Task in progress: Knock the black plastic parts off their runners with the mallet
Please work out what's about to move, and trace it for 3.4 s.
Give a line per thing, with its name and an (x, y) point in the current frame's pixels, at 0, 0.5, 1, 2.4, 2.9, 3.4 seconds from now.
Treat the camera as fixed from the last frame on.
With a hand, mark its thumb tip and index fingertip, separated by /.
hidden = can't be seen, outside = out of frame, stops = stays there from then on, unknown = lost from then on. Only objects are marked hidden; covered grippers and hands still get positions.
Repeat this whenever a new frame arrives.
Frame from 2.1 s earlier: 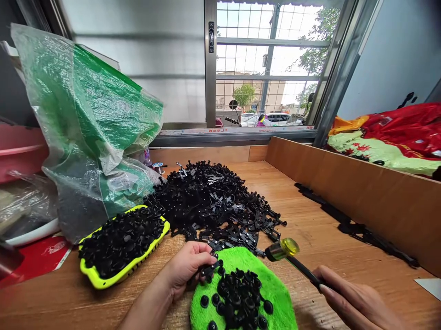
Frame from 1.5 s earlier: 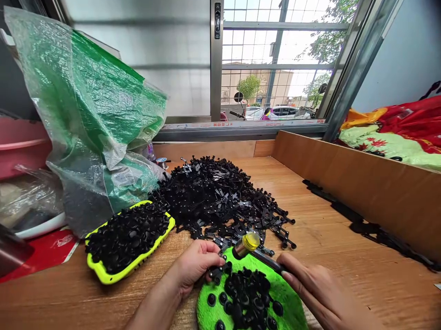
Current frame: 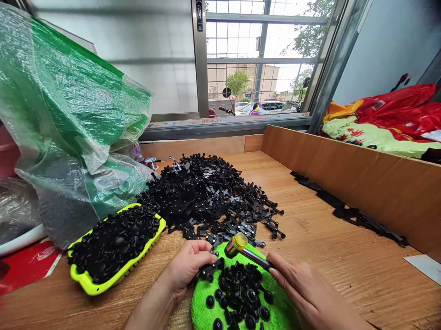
yellow-faced mallet with black handle: (258, 259) (247, 261) (253, 253) hidden (253, 302) (246, 305)
black plastic runner: (206, 266) (207, 265) (206, 266) (195, 300) (197, 296) (195, 295)
left hand: (221, 259)/(212, 259) (219, 260)/(211, 259) (220, 259)/(211, 260) (212, 288)/(200, 282) (214, 285)/(198, 283) (212, 288)/(197, 285)
right hand: (270, 267)/(265, 274) (265, 267)/(268, 278) (259, 264)/(262, 276) unknown

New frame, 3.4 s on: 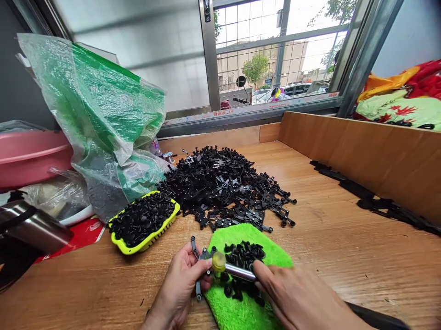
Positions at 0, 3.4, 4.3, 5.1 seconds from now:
yellow-faced mallet with black handle: (244, 274) hidden hidden (258, 245)
black plastic runner: (202, 264) (195, 240) (219, 224) (217, 225)
left hand: (216, 259)/(204, 257) (202, 241)/(199, 234) (233, 226)/(222, 222) (230, 224)/(218, 226)

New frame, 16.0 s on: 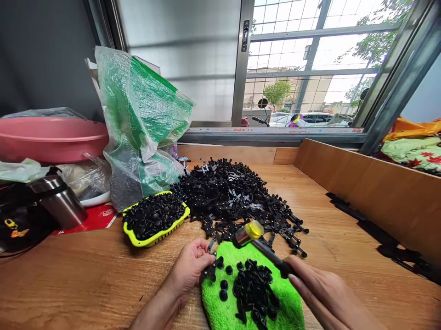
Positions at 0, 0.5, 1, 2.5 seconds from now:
yellow-faced mallet with black handle: (269, 253) (247, 263) (248, 256) (274, 270)
black plastic runner: (210, 262) (209, 262) (210, 259) (222, 260)
left hand: (220, 259)/(212, 255) (220, 257)/(211, 255) (219, 257)/(212, 256) (233, 256)/(223, 248)
right hand: (296, 284)/(274, 266) (266, 273)/(270, 287) (267, 271)/(267, 283) (302, 293)/(285, 288)

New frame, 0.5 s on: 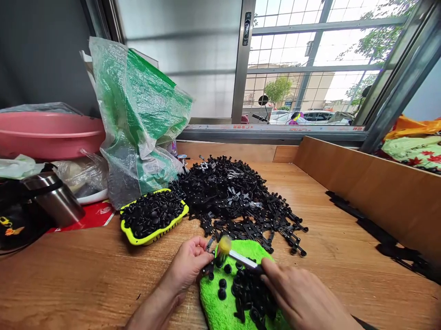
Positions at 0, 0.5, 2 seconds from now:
yellow-faced mallet with black handle: (247, 261) (247, 255) (274, 268)
black plastic runner: (208, 260) (209, 258) (220, 258)
left hand: (219, 255)/(210, 253) (218, 256)/(211, 254) (232, 254)/(222, 246)
right hand: (266, 272)/(270, 286) (266, 270)/(266, 282) (302, 293)/(285, 287)

